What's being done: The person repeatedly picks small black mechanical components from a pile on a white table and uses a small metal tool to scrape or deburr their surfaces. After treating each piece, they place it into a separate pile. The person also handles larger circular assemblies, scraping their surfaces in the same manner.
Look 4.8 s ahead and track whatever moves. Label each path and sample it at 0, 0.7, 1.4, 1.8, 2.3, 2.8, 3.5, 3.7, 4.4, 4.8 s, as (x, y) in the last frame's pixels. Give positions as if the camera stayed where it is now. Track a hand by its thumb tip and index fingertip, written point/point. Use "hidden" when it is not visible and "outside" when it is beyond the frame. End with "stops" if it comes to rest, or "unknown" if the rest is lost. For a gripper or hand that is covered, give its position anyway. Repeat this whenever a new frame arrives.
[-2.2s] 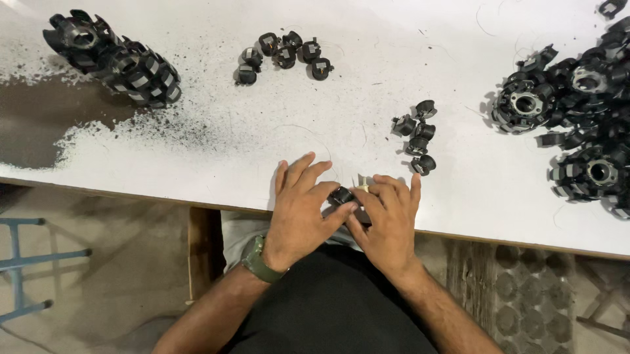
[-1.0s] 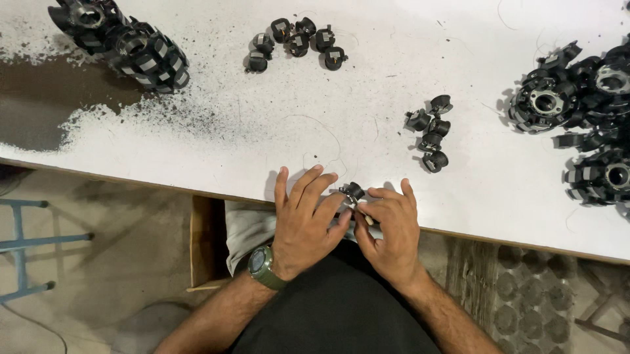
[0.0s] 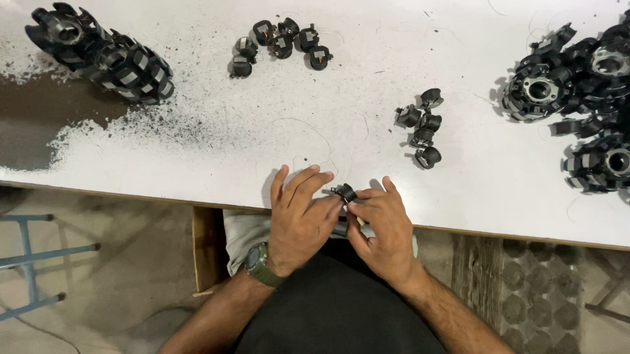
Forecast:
small black coil component: (345, 193) (343, 195) (344, 193) (342, 196) (342, 197) (341, 198) (340, 201) (346, 205) (353, 202) (411, 143)
small metal scraper blade with taped grip: (363, 221) (366, 199) (370, 177) (362, 183) (361, 183) (360, 186) (360, 186) (372, 201) (378, 198) (381, 197)
left hand: (338, 204)/(333, 201) (334, 207)/(333, 201) (343, 174)/(335, 174) (331, 201)/(328, 197) (323, 202)/(324, 197) (320, 203)/(321, 199) (323, 204)/(320, 203) (331, 205)/(324, 204) (347, 213)/(338, 209) (264, 69)/(231, 57)
right hand: (350, 218)/(352, 208) (351, 215)/(350, 211) (341, 211)/(356, 187) (342, 212)/(352, 194) (344, 211)/(353, 194) (342, 214)/(351, 196) (343, 216)/(353, 197) (357, 216)/(362, 210) (358, 218)/(359, 212) (383, 197)/(379, 192)

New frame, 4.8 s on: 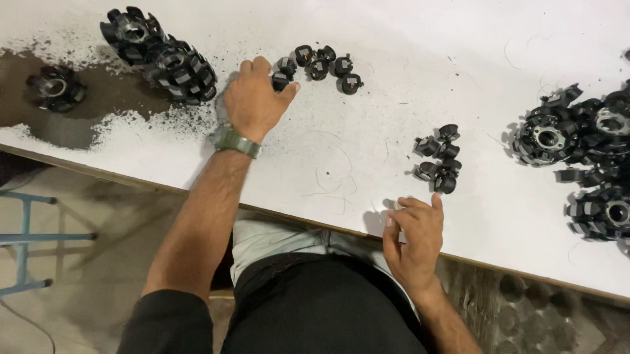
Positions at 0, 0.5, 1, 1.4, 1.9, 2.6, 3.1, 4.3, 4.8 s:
small black coil component: (281, 82) (355, 213) (366, 211) (363, 208) (363, 208) (363, 207) (359, 208) (369, 214) (371, 217)
small metal scraper blade with taped grip: (392, 218) (376, 203) (383, 203) (386, 205) (375, 234) (372, 236) hidden (372, 202) (368, 205)
left hand: (296, 88)/(268, 74) (361, 220)/(354, 200) (353, 222)/(362, 207) (349, 224)/(349, 214) (349, 223)/(349, 214) (346, 218)/(347, 213) (348, 219)/(350, 214) (345, 219)/(346, 215) (344, 223)/(345, 214)
right hand: (394, 219)/(391, 213) (352, 235)/(365, 205) (359, 224)/(373, 212) (367, 227)/(376, 213) (365, 230)/(369, 222) (363, 231)/(366, 223) (363, 231)/(362, 225) (357, 230)/(365, 209) (351, 234)/(359, 214)

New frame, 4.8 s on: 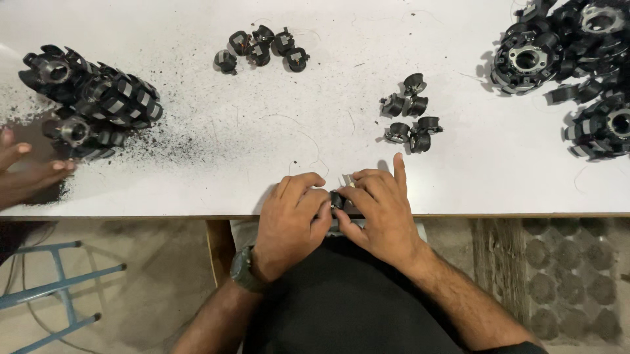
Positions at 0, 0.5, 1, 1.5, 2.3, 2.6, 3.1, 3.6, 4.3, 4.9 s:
small black coil component: (337, 201) (335, 198) (336, 197) (384, 150) (416, 125) stops
small black coil component: (296, 60) (296, 60) (296, 60) (296, 60) (312, 90) (336, 185) (340, 190) (339, 194) (339, 188) (335, 187)
small metal scraper blade with taped grip: (348, 181) (354, 178) (356, 219) (398, 176) (400, 138) (358, 168) (362, 172) (363, 175) (361, 174) (358, 213)
left hand: (326, 207)/(325, 198) (320, 205)/(316, 204) (327, 207)/(321, 203) (336, 193)/(335, 189) (324, 99)/(311, 88) (352, 191)/(336, 176) (329, 200)/(326, 196) (339, 171)/(328, 179) (326, 214)/(319, 201) (331, 204)/(328, 197)
right hand: (338, 215)/(341, 194) (344, 212)/(347, 190) (349, 216)/(348, 207) (385, 167)/(390, 158) (399, 150)/(391, 142) (347, 197)/(351, 177) (349, 203)/(355, 185) (347, 205)/(353, 189) (345, 204)/(353, 187) (348, 211)/(348, 200)

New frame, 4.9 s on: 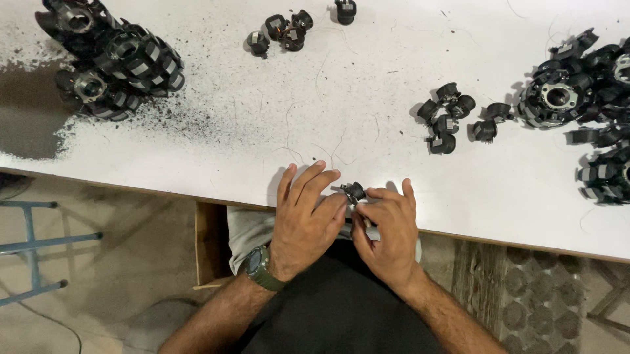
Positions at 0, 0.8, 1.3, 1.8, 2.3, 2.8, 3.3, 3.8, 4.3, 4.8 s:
small black coil component: (353, 192) (353, 191) (350, 196) (354, 193) (356, 196) (356, 200) (355, 197) (353, 199) (429, 142) (429, 142)
small black coil component: (258, 43) (258, 43) (258, 43) (258, 43) (258, 43) (258, 43) (258, 43) (258, 43) (258, 43) (306, 124)
small metal scraper blade with taped grip: (367, 220) (366, 223) (375, 204) (385, 185) (372, 181) (371, 183) (380, 179) (405, 180) (432, 181) (396, 178)
left hand: (342, 207)/(340, 200) (340, 205)/(339, 201) (341, 207)/(343, 202) (343, 202)/(337, 177) (334, 206)/(335, 199) (335, 204)/(335, 200) (341, 206)/(332, 207) (347, 210)/(337, 208) (294, 115)/(279, 97) (309, 124)/(318, 117)
right hand: (356, 217)/(361, 206) (355, 218)/(357, 210) (357, 217)/(356, 213) (371, 208)/(373, 194) (349, 211)/(362, 192) (353, 217)/(359, 192) (362, 214)/(371, 193) (362, 215)/(366, 208) (424, 181)/(431, 173) (385, 200)/(383, 185)

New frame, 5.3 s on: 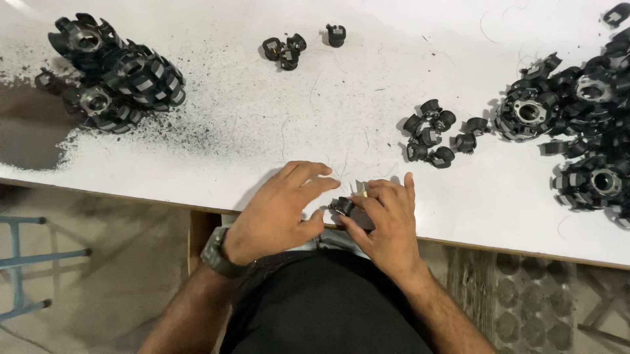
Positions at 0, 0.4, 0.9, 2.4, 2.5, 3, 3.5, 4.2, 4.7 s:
small metal scraper blade with taped grip: (361, 189) (364, 189) (381, 207) hidden hidden hidden (359, 190) (359, 194) (354, 226)
left hand: (320, 214)/(336, 183) (326, 225)/(332, 215) (348, 238)/(337, 219) (333, 213)/(333, 209) (332, 214)/(334, 210) (332, 216)/(331, 202) (330, 216)/(329, 209) (323, 214)/(321, 209) (331, 217)/(326, 213)
right hand: (342, 220)/(353, 200) (344, 219)/(355, 201) (373, 221)/(385, 205) (347, 231)/(349, 228) (349, 228)/(350, 225) (352, 222)/(352, 215) (344, 222)/(351, 200) (342, 224)/(350, 204) (350, 231)/(353, 221)

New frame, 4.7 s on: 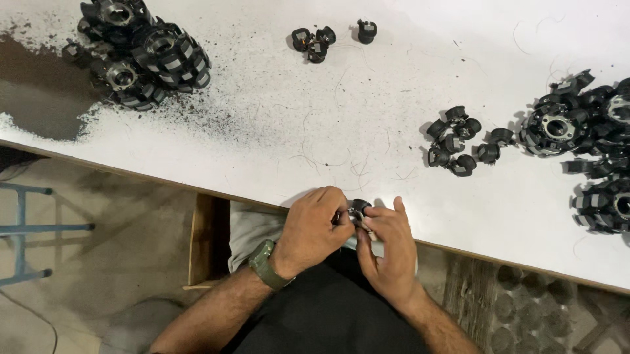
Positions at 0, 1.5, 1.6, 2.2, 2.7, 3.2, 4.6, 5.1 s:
small black coil component: (317, 51) (348, 139) (351, 177) (359, 204) (361, 203) (359, 201) stops
small metal scraper blade with taped grip: (366, 226) (419, 177) (396, 179) (378, 193) (453, 202) (372, 229) hidden (378, 190)
left hand: (344, 216)/(340, 211) (350, 146)/(355, 130) (344, 187)/(356, 168) (330, 228)/(336, 223) (363, 218)/(344, 208) (345, 217)/(345, 210) (343, 213)/(346, 208) (342, 211)/(338, 197)
right hand: (362, 231)/(366, 222) (413, 188)/(412, 180) (381, 206)/(387, 187) (356, 216)/(369, 202) (437, 203)/(445, 195) (361, 227)/(368, 217) (360, 226)/(359, 221) (357, 219)/(369, 195)

